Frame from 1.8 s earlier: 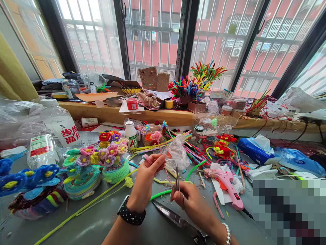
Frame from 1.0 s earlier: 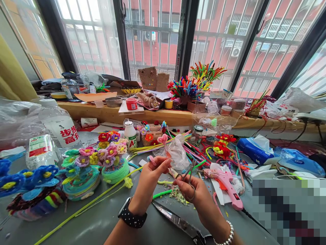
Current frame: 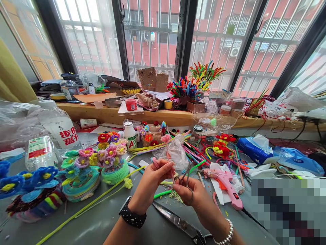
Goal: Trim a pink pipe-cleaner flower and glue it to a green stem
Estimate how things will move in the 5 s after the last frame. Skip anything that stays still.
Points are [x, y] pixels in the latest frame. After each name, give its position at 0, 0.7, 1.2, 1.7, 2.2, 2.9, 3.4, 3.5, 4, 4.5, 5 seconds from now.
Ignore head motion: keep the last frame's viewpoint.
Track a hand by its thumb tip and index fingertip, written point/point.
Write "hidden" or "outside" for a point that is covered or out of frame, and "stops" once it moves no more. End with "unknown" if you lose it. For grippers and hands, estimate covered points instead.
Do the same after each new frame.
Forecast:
pink pipe-cleaner flower: [166, 140] [164, 142] [165, 143] [162, 142] [160, 141] [153, 134] [159, 136] [162, 135] [163, 136] [159, 136] [159, 135]
small metal scissors: [183, 179] [171, 191] [171, 192] [171, 191] [171, 189] [178, 186] [172, 191] [173, 191] [171, 190] [172, 188] [187, 181]
left hand: [174, 164]/[172, 168] [171, 163]/[165, 171] [171, 163]/[166, 171] [170, 162]/[165, 171] [169, 162]/[166, 171] [163, 157]/[164, 159] [168, 160]/[167, 166] [170, 161]/[167, 169] [168, 160]/[168, 167] [166, 159]/[166, 164] [166, 159]/[166, 164]
right hand: [174, 185]/[177, 190] [170, 206]/[172, 213] [165, 203]/[176, 210] [163, 202]/[174, 212] [164, 201]/[175, 211] [176, 194]/[180, 208] [170, 209]/[176, 212] [170, 212]/[177, 213] [163, 204]/[180, 209] [162, 202]/[179, 209] [176, 178]/[176, 194]

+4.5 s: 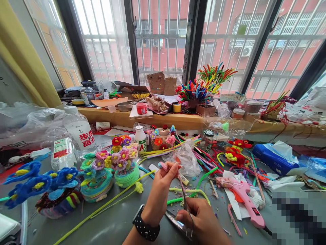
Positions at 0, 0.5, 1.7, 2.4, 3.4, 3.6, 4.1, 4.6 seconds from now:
pink pipe-cleaner flower: [171, 141] [170, 140] [160, 162] [193, 176] [175, 227] [173, 229] [181, 232] [183, 228]
small metal scissors: [184, 197] [200, 190] [213, 182] [215, 180] [216, 181] [214, 182] [214, 181] [208, 183]
left hand: [178, 166]/[179, 171] [178, 165]/[178, 171] [182, 165]/[184, 181] [188, 175]/[189, 179] [199, 193]/[195, 197] [200, 194]/[196, 199] [202, 200]/[197, 204] [194, 183]/[187, 189]
right hand: [175, 212]/[192, 220] [189, 186]/[188, 203] [201, 179]/[199, 186] [203, 179]/[202, 186] [202, 180]/[201, 187] [200, 182]/[202, 191] [203, 178]/[204, 191] [210, 180]/[196, 193]

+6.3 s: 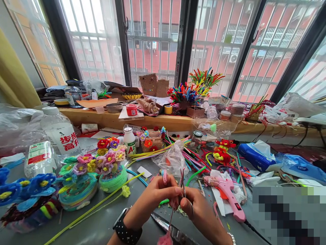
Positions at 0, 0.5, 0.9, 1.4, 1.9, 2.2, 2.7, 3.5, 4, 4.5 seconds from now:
pink pipe-cleaner flower: [166, 240] [168, 236] [171, 235] [165, 241] [165, 239] [166, 238] [167, 240] [160, 235] [162, 232] [159, 231]
right hand: [182, 201]/[176, 214] [178, 202]/[177, 213] [177, 197]/[179, 212] [181, 202]/[174, 211] [181, 200]/[173, 211] [178, 197]/[176, 209] [183, 198]/[173, 212] [180, 197]/[183, 208] [175, 194]/[190, 203] [178, 195]/[183, 208]

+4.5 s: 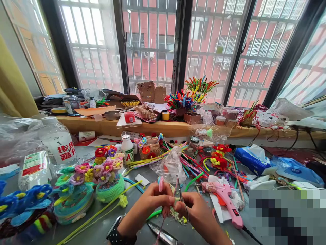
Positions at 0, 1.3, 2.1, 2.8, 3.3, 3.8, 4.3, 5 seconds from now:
pink pipe-cleaner flower: [157, 240] outside outside outside outside outside [142, 244] outside
left hand: [176, 200]/[171, 205] [175, 198]/[171, 206] [171, 199]/[166, 205] [170, 198]/[165, 201] [171, 201]/[166, 203] [170, 199]/[165, 203] [169, 196]/[164, 200] [170, 199]/[165, 202]
right hand: [176, 202]/[181, 216] [180, 209]/[187, 215] [173, 207]/[188, 208] [173, 205]/[189, 207] [174, 205]/[188, 207] [173, 203]/[191, 209] [172, 204]/[190, 210] [176, 200]/[190, 211]

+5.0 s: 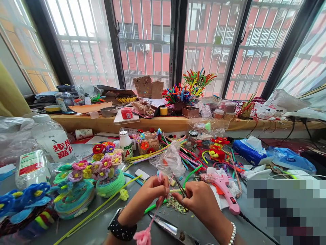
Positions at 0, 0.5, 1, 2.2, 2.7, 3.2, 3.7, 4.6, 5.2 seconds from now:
pink pipe-cleaner flower: [143, 237] [144, 236] [145, 241] [158, 223] [161, 217] [160, 219] [160, 217] [163, 216] [166, 219]
left hand: [169, 192]/[164, 194] [168, 190]/[163, 193] [172, 197]/[166, 198] [172, 194]/[166, 196] [171, 194]/[167, 195] [171, 192]/[166, 194] [172, 191]/[167, 194] [173, 186]/[167, 191] [177, 195]/[172, 199]
right hand: [175, 192]/[189, 202] [175, 192]/[189, 201] [174, 199]/[189, 204] [171, 198]/[186, 205] [169, 198]/[186, 204] [172, 192]/[189, 200] [171, 196]/[185, 201] [174, 193]/[178, 206] [176, 202]/[170, 224]

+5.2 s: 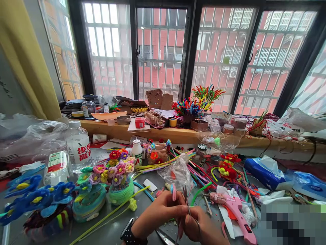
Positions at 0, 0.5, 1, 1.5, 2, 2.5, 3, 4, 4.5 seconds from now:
pink pipe-cleaner flower: [178, 235] [176, 234] [173, 233] outside outside outside outside [136, 233] [146, 242]
small metal scissors: [186, 203] [186, 203] [186, 202] [189, 199] [194, 200] [193, 204] [193, 211] [192, 202] [201, 191]
left hand: [189, 209]/[183, 214] [188, 207]/[181, 213] [187, 206]/[180, 210] [184, 199]/[179, 205] [185, 199]/[179, 207] [182, 206]/[175, 210] [180, 217]/[175, 219] [178, 194]/[169, 202] [186, 204]/[176, 210]
right hand: [188, 217]/[180, 243] [190, 223]/[179, 239] [188, 219]/[180, 236] [185, 209]/[190, 221] [185, 211]/[197, 214] [198, 218]/[201, 231] [214, 240]/outside [188, 209]/[203, 230] [190, 197]/[189, 206]

